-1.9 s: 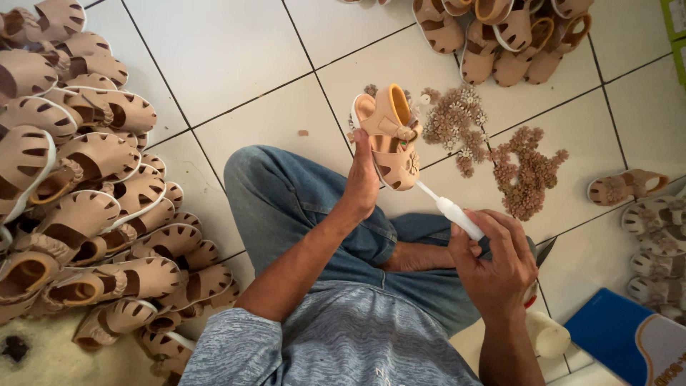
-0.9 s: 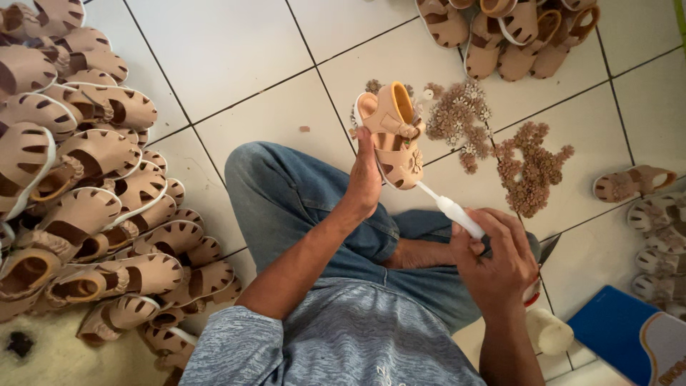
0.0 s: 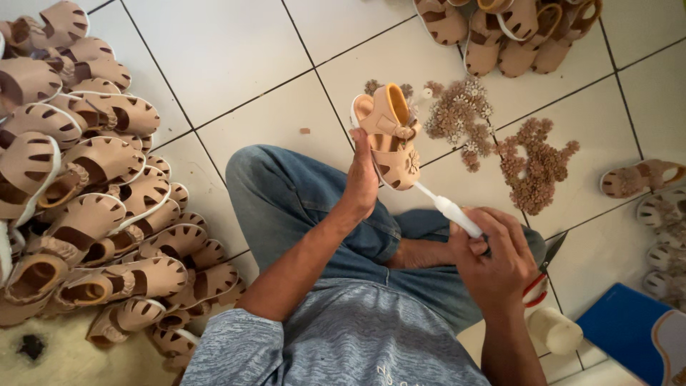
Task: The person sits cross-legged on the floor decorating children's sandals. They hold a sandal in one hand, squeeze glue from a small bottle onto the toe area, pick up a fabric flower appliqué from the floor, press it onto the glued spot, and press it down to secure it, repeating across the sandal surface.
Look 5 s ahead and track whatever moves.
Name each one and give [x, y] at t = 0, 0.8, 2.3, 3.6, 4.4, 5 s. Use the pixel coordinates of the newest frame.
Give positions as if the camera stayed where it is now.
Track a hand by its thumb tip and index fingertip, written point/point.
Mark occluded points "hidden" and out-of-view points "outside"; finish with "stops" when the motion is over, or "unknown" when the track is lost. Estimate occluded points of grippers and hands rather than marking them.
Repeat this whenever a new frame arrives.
tan child's sandal with flowers: [387, 136] [359, 134] [326, 136] [376, 145] [375, 153] [378, 160]
small white glue bottle: [456, 214] [461, 164] hidden [428, 141] stops
brown fabric flower appliqué: hidden hidden hidden [411, 191] [393, 191] [392, 191]
left hand: [354, 135]/[382, 119] [324, 124]/[373, 120] [288, 127]/[341, 119] [343, 145]/[377, 130] [343, 159]/[374, 144] [350, 161]/[380, 152]
right hand: [461, 221]/[474, 210] [449, 167]/[460, 166] [381, 137]/[384, 130] [419, 195]/[419, 188] [399, 190]/[402, 191] [398, 192]/[406, 198]

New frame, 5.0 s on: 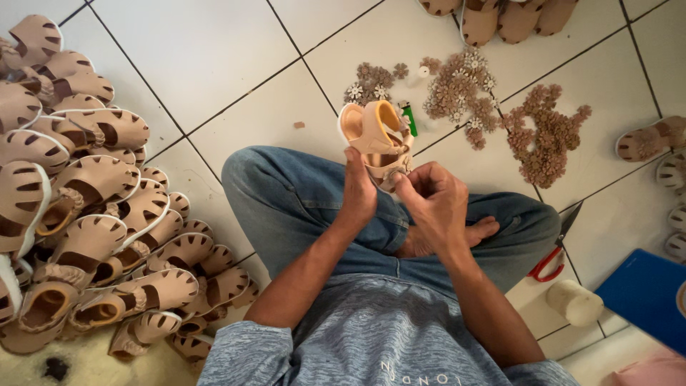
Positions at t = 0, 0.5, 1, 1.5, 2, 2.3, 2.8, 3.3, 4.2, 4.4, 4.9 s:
tan child's sandal with flowers: [377, 146] [421, 158] [420, 171] [417, 167] [408, 150] [401, 138] [389, 143] [370, 136] [396, 131] stops
small white glue bottle: [427, 122] [427, 122] [427, 122] hidden hidden hidden hidden [433, 129] [488, 211] stops
brown fabric flower appliqué: [394, 178] hidden hidden hidden [403, 178] [408, 176] [372, 167] [351, 160] [373, 161] stops
left hand: [348, 151]/[379, 137] [392, 141]/[421, 152] [406, 151]/[426, 146] [404, 143]/[413, 165] [379, 126]/[417, 137] [367, 128]/[401, 124] [362, 118]/[409, 129] [340, 116]/[380, 116] [364, 117]/[403, 113] stops
right hand: [400, 178]/[409, 184] [416, 187]/[418, 177] [398, 205]/[400, 195] [402, 199]/[401, 193] [444, 168]/[449, 150] [417, 182]/[425, 172] [445, 175]/[449, 168] [418, 121]/[435, 106] [494, 218]/[509, 207] [486, 216]/[501, 202] [487, 216]/[501, 202]

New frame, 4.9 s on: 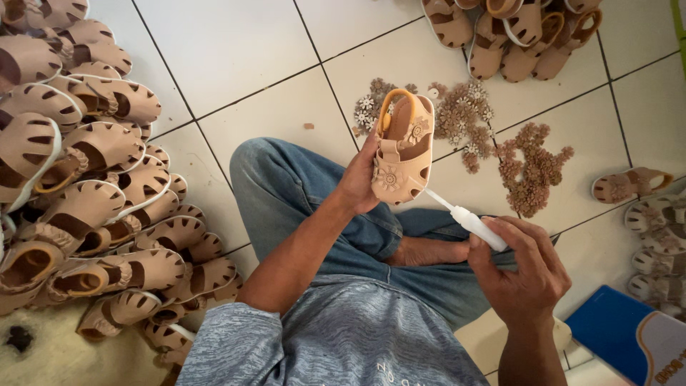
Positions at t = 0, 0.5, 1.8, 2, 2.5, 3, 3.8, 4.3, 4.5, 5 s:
tan child's sandal with flowers: [404, 146] [406, 148] [394, 151] [384, 148] [345, 140] [350, 146] [384, 151] [401, 155] stops
small white glue bottle: [476, 227] [477, 228] [475, 232] [487, 225] [436, 141] stops
tan fabric flower appliqué: hidden hidden hidden hidden hidden hidden [449, 177] [421, 186] [420, 187] [415, 189]
left hand: [373, 129]/[412, 130] [376, 128]/[414, 128] [370, 138]/[398, 132] [369, 143]/[388, 128] [323, 129]/[347, 122] [330, 134]/[353, 130] [358, 135]/[386, 129] [371, 135]/[404, 137] stops
right hand: [479, 232]/[494, 220] [481, 233]/[496, 221] [472, 238]/[488, 226] [484, 236]/[496, 223] [421, 143]/[434, 129] [457, 155]/[466, 150] [457, 177]/[452, 169] [428, 189]/[425, 192] [427, 189]/[425, 193] [421, 192]/[423, 196]

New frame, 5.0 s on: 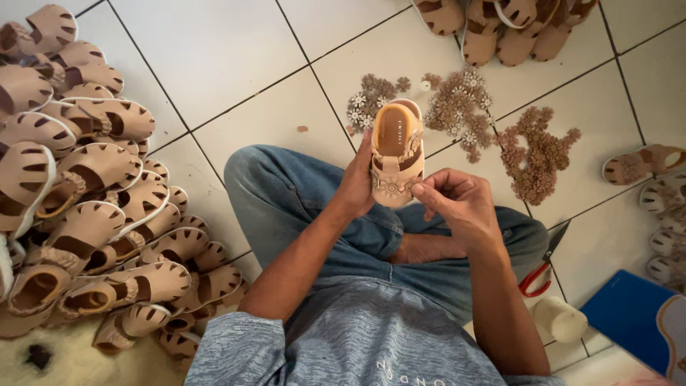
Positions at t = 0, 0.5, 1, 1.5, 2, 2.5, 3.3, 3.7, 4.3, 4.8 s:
tan child's sandal with flowers: [397, 153] [396, 154] [402, 163] [401, 197] [420, 194] [432, 176] [410, 194] [410, 193] [459, 180] [516, 160]
tan fabric flower appliqué: [412, 186] [409, 188] [404, 198] [394, 226] hidden hidden [395, 218] [395, 218] hidden hidden
left hand: [366, 134]/[400, 131] [365, 136]/[398, 131] [380, 141]/[410, 145] [390, 166]/[414, 185] [388, 213]/[401, 200] [402, 211]/[408, 202] [391, 165]/[413, 187] [389, 167]/[410, 185] [422, 164]/[430, 157] [496, 189]/[497, 140]
right hand: [418, 188]/[421, 191] [414, 188]/[418, 193] [409, 197]/[426, 176] [398, 228]/[407, 218] [413, 224]/[407, 217] [417, 212]/[412, 208] [400, 225]/[403, 224] [402, 228]/[407, 219] [465, 191]/[473, 184] [522, 166]/[511, 168]

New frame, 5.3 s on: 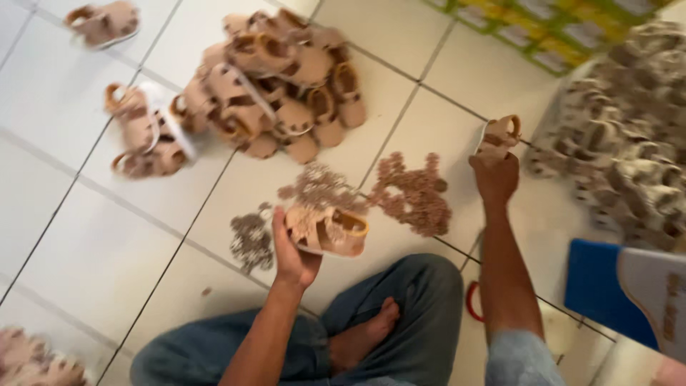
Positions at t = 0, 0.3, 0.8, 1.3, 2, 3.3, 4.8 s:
tan child's sandal with flowers: [325, 229] [307, 218] [295, 225] [390, 185] [529, 120] stops
tan child's sandal with flowers: [496, 143] [391, 239] [337, 269] [404, 232] [502, 152] stops
plain tan child's sandal: hidden hidden hidden hidden hidden [286, 241] [247, 265]
plain tan child's sandal: hidden hidden hidden hidden hidden [174, 235] [189, 263]
left hand: [278, 211]/[311, 202] [255, 198]/[292, 190] [252, 232]/[292, 202] [325, 212]/[350, 192] [277, 238]/[305, 224] [155, 250]/[165, 243] [210, 261]/[253, 245]
right hand: [466, 152]/[496, 150] [406, 278]/[413, 232] [350, 307]/[363, 243] [392, 232]/[405, 210] [435, 104]/[458, 74] [296, 243]/[295, 230] [338, 280]/[340, 263]

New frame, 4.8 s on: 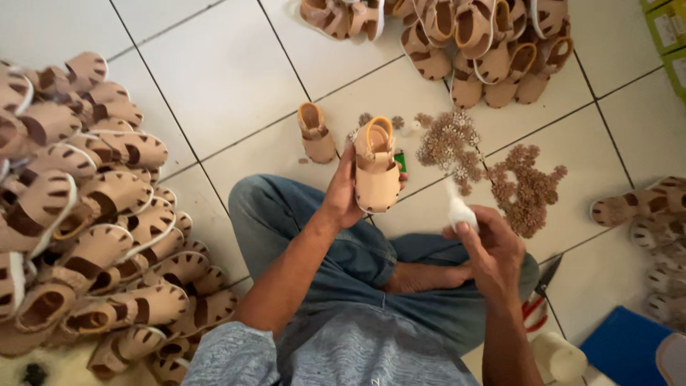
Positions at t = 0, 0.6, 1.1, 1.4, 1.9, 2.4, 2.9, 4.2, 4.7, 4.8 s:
small white glue bottle: [460, 211] [448, 239] [448, 241] [449, 241] [451, 244] [450, 240] [461, 233] hidden hidden hidden
plain tan child's sandal: [376, 165] [386, 167] [390, 167] [392, 169] [392, 170] [394, 172] [381, 171] [369, 180] [380, 184] [387, 186]
left hand: [349, 141]/[393, 151] [358, 148]/[394, 147] [361, 150]/[396, 148] [361, 151]/[396, 149] [362, 151]/[398, 149] [364, 152]/[397, 149] [352, 153]/[389, 152] [345, 155]/[384, 162] [357, 160]/[395, 169] [361, 162]/[400, 170]
right hand: [459, 224]/[465, 211] [455, 245]/[460, 230] [451, 248]/[458, 230] [453, 248]/[460, 232] [455, 249]/[462, 235] [453, 246]/[461, 232] [466, 242]/[477, 226] [458, 186]/[469, 190] [468, 204]/[464, 198] [467, 207]/[463, 201]

